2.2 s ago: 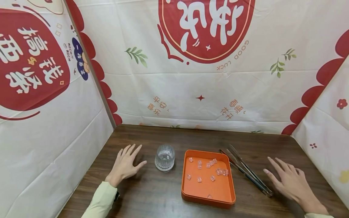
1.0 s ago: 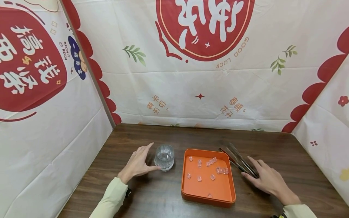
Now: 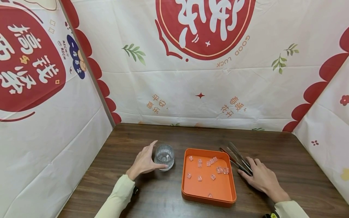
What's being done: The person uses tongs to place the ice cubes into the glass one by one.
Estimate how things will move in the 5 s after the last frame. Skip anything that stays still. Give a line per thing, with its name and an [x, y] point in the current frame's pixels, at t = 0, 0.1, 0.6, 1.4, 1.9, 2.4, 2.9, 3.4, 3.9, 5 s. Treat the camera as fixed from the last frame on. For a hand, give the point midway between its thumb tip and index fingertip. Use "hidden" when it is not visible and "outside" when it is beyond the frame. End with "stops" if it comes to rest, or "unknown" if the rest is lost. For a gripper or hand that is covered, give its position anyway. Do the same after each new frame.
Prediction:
ribbed clear glass: [164, 157] [164, 157] [164, 157] [165, 157] [165, 157] [165, 159] [166, 160] [166, 161] [167, 164] [168, 165]
metal tongs: [247, 168] [247, 168] [247, 168] [250, 167] [253, 164] [255, 163] [256, 162] [253, 163] [247, 164] [233, 168]
left hand: [168, 153] [168, 154] [172, 155] [172, 154] [172, 155] [172, 156] [173, 158] [175, 159] [176, 161] [177, 163]
right hand: [247, 164] [248, 164] [248, 164] [252, 164] [254, 162] [256, 161] [256, 160] [251, 160] [245, 162] [232, 169]

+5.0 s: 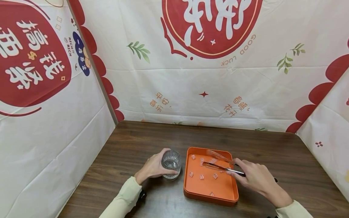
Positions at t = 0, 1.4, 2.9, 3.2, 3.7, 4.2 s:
metal tongs: [236, 168] [231, 176] [230, 177] [230, 177] [231, 177] [233, 174]
clear ice cube: [202, 177] [202, 177] [202, 177] [202, 176] [202, 173] [202, 168]
right hand: [235, 169] [229, 178] [229, 178] [228, 178] [229, 177] [232, 176]

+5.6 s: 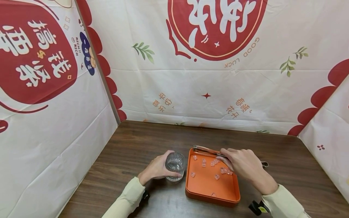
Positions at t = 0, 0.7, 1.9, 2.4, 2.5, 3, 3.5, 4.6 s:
metal tongs: [227, 156] [216, 155] [209, 159] [213, 158] [214, 159] [222, 161] [227, 164] [221, 173]
clear ice cube: [196, 150] [187, 150] [179, 155] hidden hidden hidden hidden hidden
right hand: [226, 159] [216, 159] [210, 162] [213, 162] [214, 161] [221, 162] [226, 166] [220, 174]

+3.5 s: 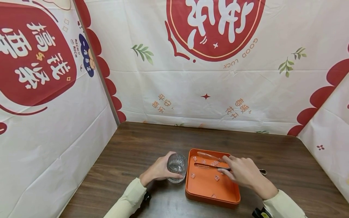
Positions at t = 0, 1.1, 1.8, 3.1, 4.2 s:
metal tongs: [226, 165] [220, 173] [219, 174] [223, 169] [227, 158]
clear ice cube: [193, 176] [193, 176] [193, 176] [194, 166] [197, 152]
right hand: [226, 166] [219, 175] [218, 176] [222, 172] [227, 161]

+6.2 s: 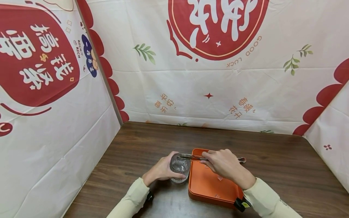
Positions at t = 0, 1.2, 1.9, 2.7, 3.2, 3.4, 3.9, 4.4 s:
metal tongs: [208, 159] [221, 157] [231, 161] [242, 172] [243, 178] stops
right hand: [209, 162] [220, 161] [230, 163] [239, 175] [241, 181] stops

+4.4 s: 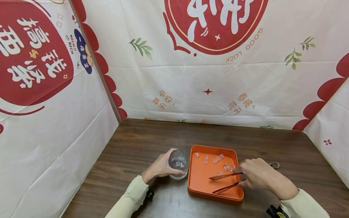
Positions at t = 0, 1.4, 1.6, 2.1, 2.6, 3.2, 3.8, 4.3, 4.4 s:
metal tongs: [242, 176] [245, 177] [241, 176] [235, 174] [234, 176] [230, 175] stops
clear ice cube: [214, 195] [214, 195] [214, 195] [214, 195] [214, 195] [200, 185] [197, 182] [197, 189] [197, 189]
right hand: [241, 181] [245, 182] [240, 181] [234, 177] [233, 180] [228, 178] stops

